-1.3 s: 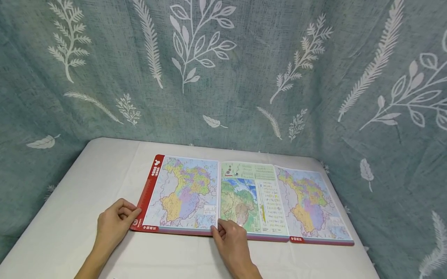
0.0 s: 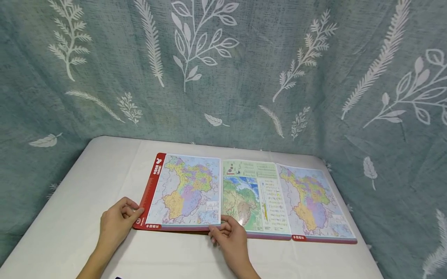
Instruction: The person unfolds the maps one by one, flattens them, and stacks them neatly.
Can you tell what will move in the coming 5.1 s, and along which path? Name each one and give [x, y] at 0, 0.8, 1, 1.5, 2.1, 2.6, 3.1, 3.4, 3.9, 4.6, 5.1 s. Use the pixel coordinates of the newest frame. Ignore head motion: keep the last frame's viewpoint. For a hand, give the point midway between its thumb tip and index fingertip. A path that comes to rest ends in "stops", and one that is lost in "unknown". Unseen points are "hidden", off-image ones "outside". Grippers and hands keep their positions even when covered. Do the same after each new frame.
red-edged folding map: [185, 191] [192, 188] [194, 188] [202, 186] [212, 185] [222, 181] [233, 179] [238, 180] [245, 181] [249, 183] [252, 185]
right hand: [219, 218] [234, 213] [236, 215] [249, 211] [263, 209] [282, 210] [296, 209] [303, 211] [315, 213] [329, 218] [337, 222]

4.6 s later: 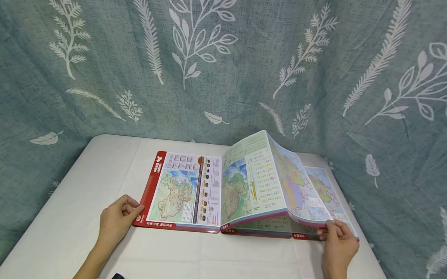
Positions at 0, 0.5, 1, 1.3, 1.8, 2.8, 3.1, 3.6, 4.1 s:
red-edged folding map: [249, 181] [252, 183] [254, 186] [254, 187] [253, 190] stops
right hand: [331, 217] [338, 221] [348, 226] [351, 228] [362, 232] [362, 233] [361, 234] stops

